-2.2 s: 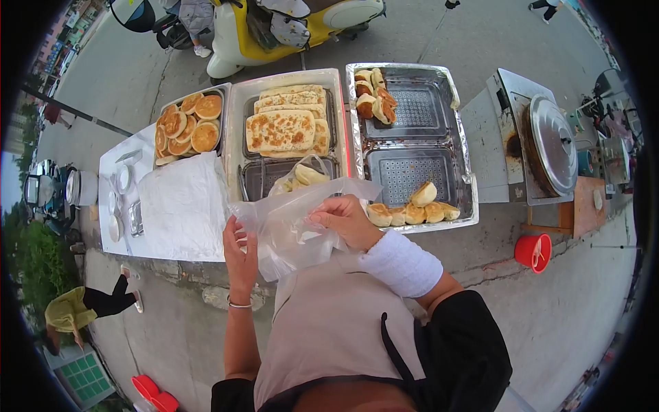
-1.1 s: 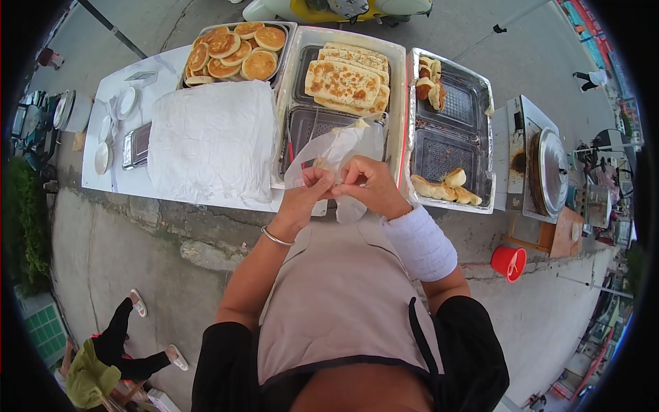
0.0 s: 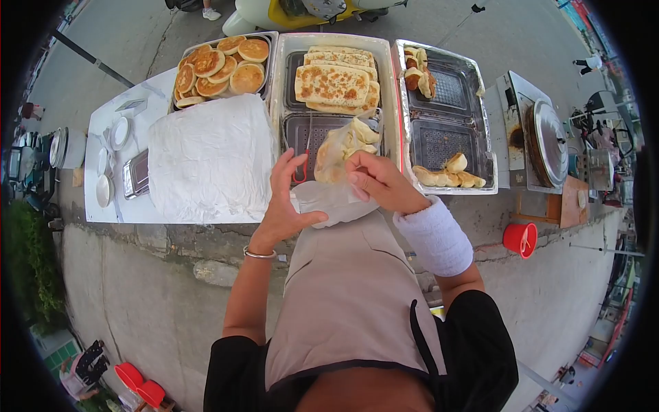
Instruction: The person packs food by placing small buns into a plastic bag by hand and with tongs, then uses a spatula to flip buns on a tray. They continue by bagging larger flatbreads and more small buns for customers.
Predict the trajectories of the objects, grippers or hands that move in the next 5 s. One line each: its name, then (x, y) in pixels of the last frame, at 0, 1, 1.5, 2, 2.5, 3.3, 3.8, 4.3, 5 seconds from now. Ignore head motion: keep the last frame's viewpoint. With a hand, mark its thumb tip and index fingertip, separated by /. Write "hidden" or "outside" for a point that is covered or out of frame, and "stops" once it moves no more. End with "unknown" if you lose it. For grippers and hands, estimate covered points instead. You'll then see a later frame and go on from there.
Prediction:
clear plastic bag: (332, 194) (336, 84) (331, 89) (324, 68) (216, 118) (223, 122) stops
long rectangular flatbread: (332, 84) (336, 88) (330, 95) (328, 76) (224, 119) (223, 128) stops
left hand: (319, 189)/(302, 177) (323, 90)/(311, 82) (312, 87)/(307, 85) (298, 68)/(303, 69) (172, 149)/(184, 147) (236, 178)/(235, 196) (405, 257)/(395, 259) (453, 334)/(445, 333) (457, 356)/(457, 355)
right hand: (354, 176)/(356, 181) (360, 74)/(364, 63) (357, 85)/(356, 79) (365, 62)/(358, 55) (249, 94)/(249, 90) (347, 137)/(347, 140) outside outside outside

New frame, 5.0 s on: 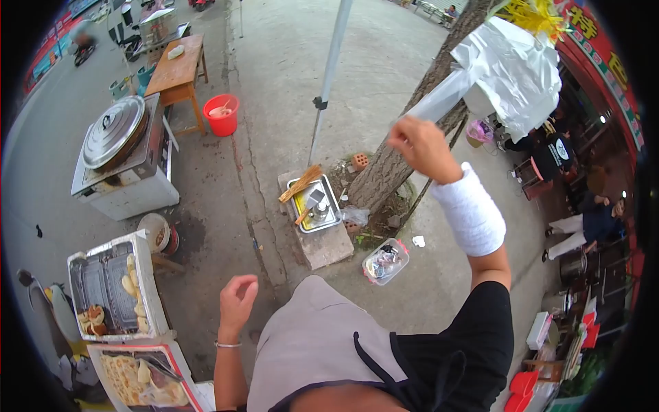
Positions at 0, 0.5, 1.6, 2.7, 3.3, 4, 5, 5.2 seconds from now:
clear plastic bag: (438, 100) (204, 291) (121, 368) (119, 371) (104, 347) (80, 301) (94, 320) (89, 316)
left hand: (252, 284)/(254, 280) (192, 317)/(200, 308) (127, 371)/(123, 371) (140, 384)/(142, 396) (100, 341)/(104, 337) (85, 322)/(80, 317) (94, 331)/(95, 322) (87, 322)/(88, 317)
right hand: (394, 140)/(399, 138) (216, 335)/(212, 331) (107, 368)/(112, 372) (102, 357)/(106, 354) (99, 331)/(95, 322) (71, 292)/(72, 293) (87, 319)/(87, 318) (85, 304)/(83, 309)

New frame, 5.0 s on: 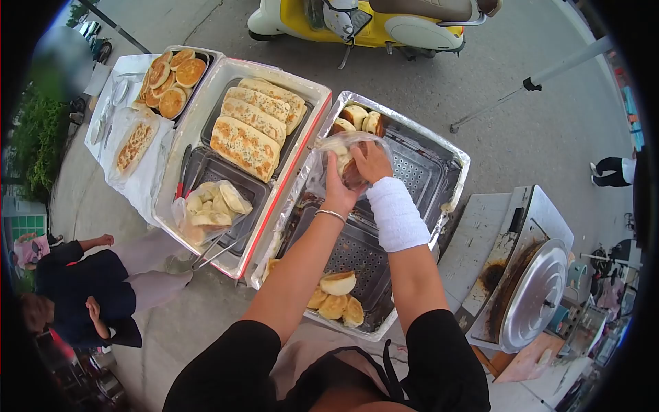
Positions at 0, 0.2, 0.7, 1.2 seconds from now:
clear plastic bag: (348, 163) (346, 182) (324, 254) (140, 326)
handful of small browned buns: (348, 165) (352, 183) (336, 266) (160, 324)
left hand: (329, 154)/(349, 153) (333, 177)/(348, 171) (293, 244)/(298, 245) (106, 312)/(118, 319)
right hand: (356, 149)/(363, 140) (368, 187)/(370, 164) (364, 248)/(360, 239) (170, 324)/(169, 314)

